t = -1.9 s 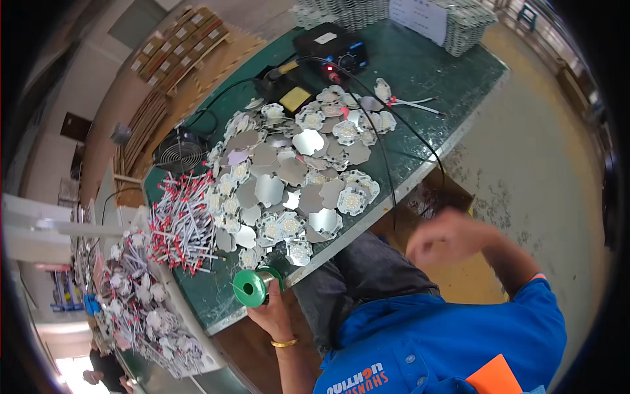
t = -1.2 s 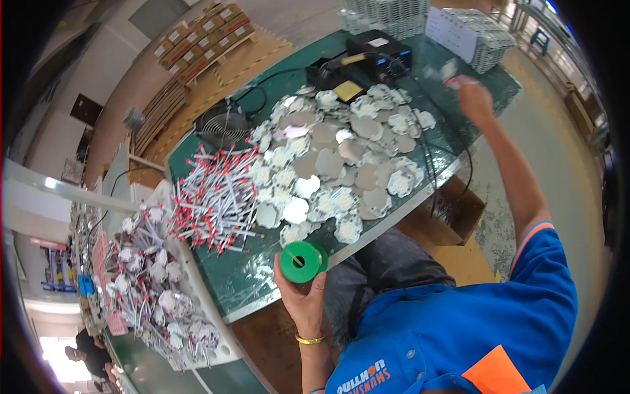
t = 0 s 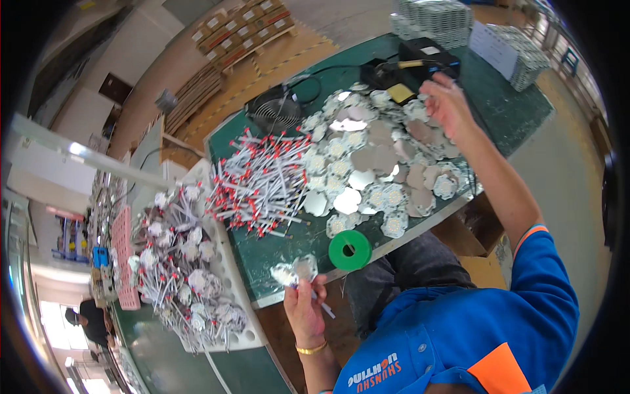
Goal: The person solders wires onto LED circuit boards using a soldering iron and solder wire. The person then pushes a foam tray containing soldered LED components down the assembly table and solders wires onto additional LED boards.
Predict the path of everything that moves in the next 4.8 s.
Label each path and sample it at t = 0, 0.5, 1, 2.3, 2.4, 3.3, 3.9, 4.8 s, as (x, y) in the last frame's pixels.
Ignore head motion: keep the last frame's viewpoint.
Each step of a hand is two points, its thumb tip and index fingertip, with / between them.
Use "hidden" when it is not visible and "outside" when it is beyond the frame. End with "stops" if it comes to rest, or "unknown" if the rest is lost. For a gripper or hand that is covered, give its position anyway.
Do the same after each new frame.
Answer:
soldering iron: (406, 64) (398, 62) (433, 90) (333, 218) (332, 221) (330, 237) (336, 228) (334, 236)
flower-shaped LED board: (305, 268) (316, 258) (313, 247) (328, 242) (326, 244) (320, 256) (328, 245) (335, 258)
flower-shaped LED board: (285, 274) (301, 255) (297, 245) (293, 243) (283, 246) (289, 257) (287, 252) (269, 281)
white wire with red grommet: (321, 301) hidden hidden hidden hidden hidden hidden (296, 314)
white wire with red grommet: (311, 295) (303, 272) (296, 263) (295, 274) (290, 273) (303, 285) (300, 279) (296, 324)
left hand: (301, 279)/(304, 270) (315, 266)/(318, 269) (309, 257)/(307, 261) (320, 251)/(317, 240) (312, 253)/(319, 247) (321, 259)/(323, 246) (317, 253)/(313, 246) (291, 270)/(315, 253)
right hand: (426, 83)/(432, 76) (396, 54)/(393, 56) (442, 89)/(435, 83) (351, 227)/(348, 212) (348, 229)/(347, 214) (347, 239)/(347, 235) (355, 233)/(353, 226) (361, 239)/(359, 227)

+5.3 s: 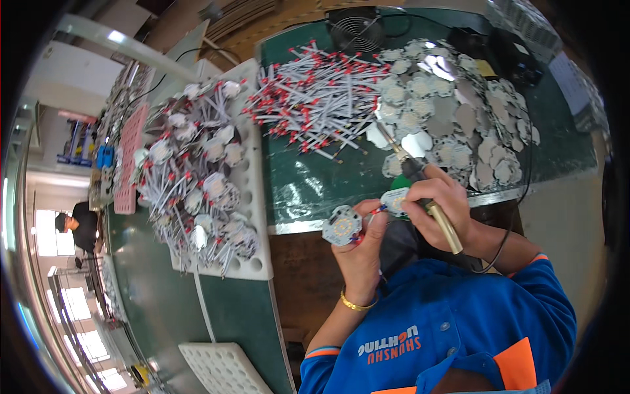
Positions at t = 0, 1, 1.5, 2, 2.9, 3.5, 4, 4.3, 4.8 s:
soldering iron: (421, 184) (470, 187) (484, 202) (484, 208) (481, 205) (477, 200) (480, 192) (487, 194) (472, 194)
flower-shaped LED board: (396, 202) (399, 180) (416, 182) (426, 181) (425, 178) (423, 175) (419, 175) (413, 172) (403, 168)
flower-shaped LED board: (342, 226) (346, 198) (370, 190) (376, 190) (375, 185) (374, 182) (370, 179) (370, 168) (360, 181)
white wire with red grommet: (374, 215) (376, 196) (393, 192) (400, 192) (400, 188) (397, 187) (394, 185) (391, 185) (389, 214)
white wire with red grommet: (360, 240) (363, 212) (379, 205) (384, 203) (384, 199) (381, 197) (380, 193) (379, 190) (371, 202)
left hand: (383, 216)/(377, 204) (386, 188)/(378, 184) (406, 191)/(399, 182) (416, 193)/(405, 180) (416, 190)/(405, 180) (412, 188)/(403, 180) (408, 185)/(400, 178) (405, 183)/(394, 176) (388, 182)/(384, 180)
right hand: (408, 200)/(413, 196) (464, 216)/(459, 184) (489, 222)/(481, 200) (488, 222)/(482, 209) (480, 219)/(475, 207) (478, 214)/(469, 200) (487, 205)/(476, 194) (498, 209)/(487, 197) (479, 204)/(468, 190)

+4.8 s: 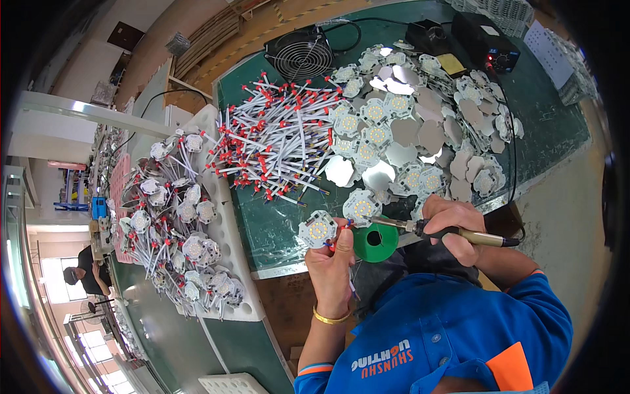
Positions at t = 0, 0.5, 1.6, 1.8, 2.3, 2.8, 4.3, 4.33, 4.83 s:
soldering iron: (436, 230) (432, 228) (422, 235) (432, 225) (439, 222) (447, 220) (418, 230) stops
flower-shaped LED board: (362, 207) (348, 199) (343, 202) (337, 209) (337, 209) (337, 209) hidden hidden hidden
flower-shaped LED board: (318, 230) (312, 226) (312, 226) (304, 230) (264, 240) (290, 233) (335, 202) (335, 202) (343, 201)
white wire with red grommet: (349, 261) (348, 256) (346, 257) (338, 255) (281, 237) (278, 254) stops
white wire with red grommet: (333, 249) (332, 242) (342, 252) (342, 254) (274, 255) (328, 268) (335, 230) stops
left hand: (347, 227)/(345, 222) (341, 222)/(336, 216) (341, 223)/(337, 218) (331, 227)/(326, 219) (281, 237)/(274, 228) (316, 243)/(316, 222) (343, 227)/(330, 228) (343, 227)/(330, 228) (344, 225)/(334, 222)
right hand: (446, 239)/(431, 228) (437, 235)/(423, 224) (421, 242)/(408, 230) (432, 237)/(420, 222) (444, 232)/(433, 217) (452, 232)/(441, 215) (418, 239)/(403, 226) stops

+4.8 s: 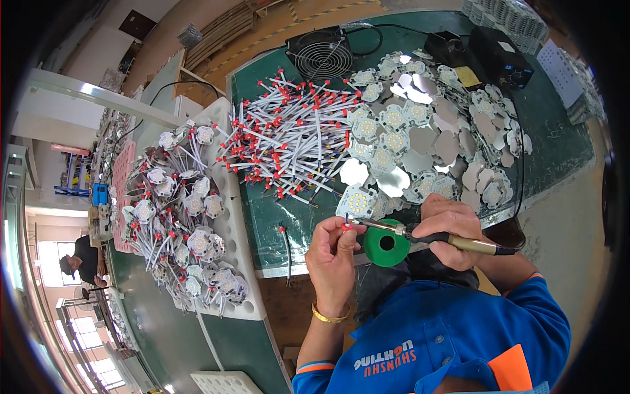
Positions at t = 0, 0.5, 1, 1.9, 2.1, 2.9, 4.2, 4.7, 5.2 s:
soldering iron: (433, 235) (447, 228) (436, 235) (432, 236) (432, 236) (442, 253) (448, 195) (443, 218) (428, 223)
flower-shaped LED board: (356, 203) (355, 196) (346, 187) (343, 189) (343, 188) (345, 189) (370, 199) (369, 198) (358, 208)
white wire with red grommet: (345, 230) (350, 224) (350, 215) (349, 217) (349, 217) (346, 216) (353, 223) (351, 223) (341, 232)
left hand: (357, 228)/(346, 224) (359, 222)/(346, 219) (359, 215)/(346, 213) (358, 216)/(345, 215) (359, 216)/(346, 215) (353, 218)/(345, 216) (359, 223)/(356, 215) (358, 222)/(353, 216) (347, 232)/(341, 224)
right hand: (434, 246)/(421, 231) (447, 240)/(435, 222) (429, 242)/(419, 226) (430, 245)/(420, 225) (430, 244)/(420, 225) (438, 265)/(434, 243) (442, 220)/(434, 191) (442, 232)/(429, 218) (426, 235)/(411, 225)

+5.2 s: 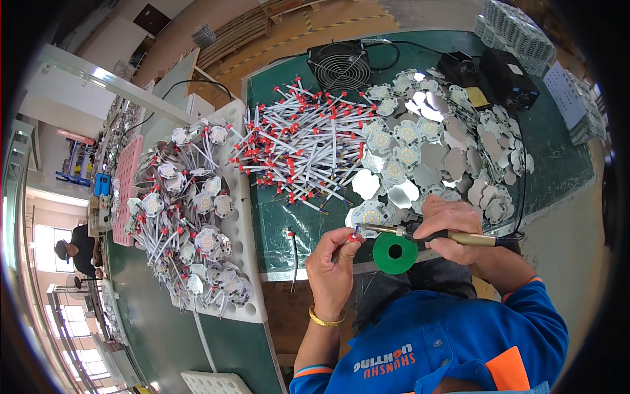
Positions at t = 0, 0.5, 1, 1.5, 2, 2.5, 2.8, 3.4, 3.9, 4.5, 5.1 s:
soldering iron: (436, 233) (437, 230) (453, 228) (468, 236) (478, 224) (483, 177) (485, 162) (490, 166) (483, 161) (472, 168) (476, 144)
flower-shaped LED board: (368, 218) (335, 227) stops
white wire with red grommet: (295, 257) (295, 257) (295, 257) (293, 246) (280, 257) (264, 298) (247, 326) (250, 347) (248, 347) (243, 348) (229, 357)
white wire with red grommet: (351, 239) (326, 239) (276, 246) (288, 244) (279, 253) (268, 290) (250, 317) (251, 342) (249, 343) (244, 344) (232, 354)
left hand: (357, 239)/(351, 232) (332, 239)/(330, 232) (280, 246)/(276, 239) (297, 251)/(282, 239) (284, 257)/(281, 251) (276, 299)/(264, 283) (259, 322)/(247, 309) (249, 340)/(239, 333) (246, 342)/(242, 337) (237, 343)/(238, 336) (233, 355)/(233, 352)
right hand: (433, 245)/(421, 234) (437, 242)/(425, 232) (458, 241)/(448, 228) (470, 248)/(463, 236) (478, 227)/(471, 216) (490, 182)/(480, 166) (495, 166)/(486, 148) (500, 168)/(491, 148) (495, 166)/(485, 146) (483, 174)/(473, 156) (486, 149)/(476, 131)

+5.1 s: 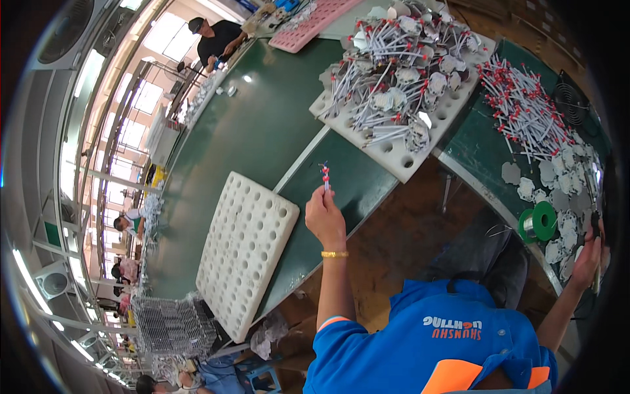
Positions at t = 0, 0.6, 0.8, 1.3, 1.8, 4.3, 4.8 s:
white wire with red grommet: (327, 187) (334, 204) (336, 204) (335, 200) (333, 197) (259, 206) (262, 213)
white wire with red grommet: (326, 189) (333, 206) (335, 205) (334, 201) (332, 198) (258, 208) (261, 215)
left hand: (327, 190)/(327, 188) (334, 216)/(327, 213) (331, 219)/(326, 219) (332, 215)/(327, 215) (331, 210)/(326, 211) (272, 210)/(271, 208) (273, 215)/(271, 214)

